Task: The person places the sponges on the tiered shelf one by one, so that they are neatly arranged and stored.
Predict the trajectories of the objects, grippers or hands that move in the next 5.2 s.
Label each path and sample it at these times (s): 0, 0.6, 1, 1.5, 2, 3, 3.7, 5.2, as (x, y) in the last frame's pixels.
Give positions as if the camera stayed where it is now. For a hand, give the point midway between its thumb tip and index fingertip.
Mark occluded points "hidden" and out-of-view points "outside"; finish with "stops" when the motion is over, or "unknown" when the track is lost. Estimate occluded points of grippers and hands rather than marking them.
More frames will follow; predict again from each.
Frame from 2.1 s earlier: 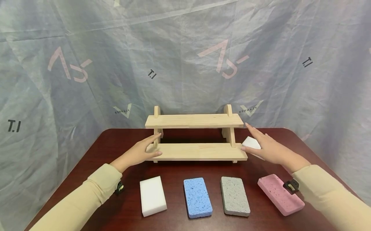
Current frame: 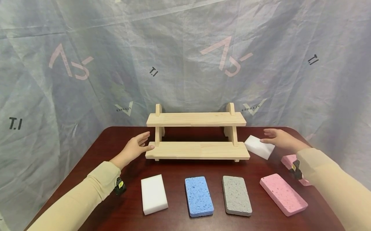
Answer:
white rectangular sponge: (260, 147) (260, 147) (260, 147) (260, 148) (260, 147) (260, 146) (262, 142) (265, 129)
left hand: (159, 138) (159, 140) (159, 143) (159, 143) stops
right hand: (267, 136) (267, 140) (268, 142) (269, 145) (270, 147) (272, 146) (274, 142) (279, 131)

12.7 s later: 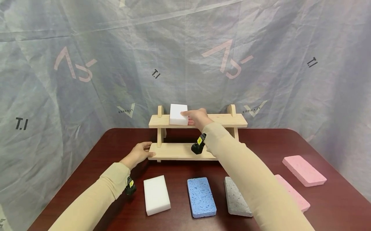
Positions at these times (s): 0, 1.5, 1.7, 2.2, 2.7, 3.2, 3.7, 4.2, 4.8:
right hand: (195, 112) (187, 114) (186, 114) (186, 115) (186, 115) (186, 115) (188, 113) (191, 111) (197, 111)

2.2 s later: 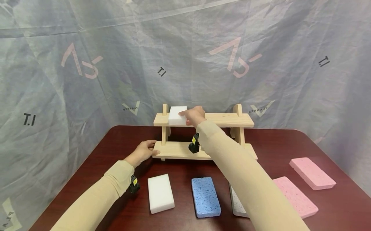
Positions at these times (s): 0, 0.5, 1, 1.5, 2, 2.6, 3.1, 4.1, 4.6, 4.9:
right hand: (191, 114) (191, 114) (191, 114) (194, 112) (196, 109) (202, 110) (206, 110) (210, 111) (216, 113) (219, 112)

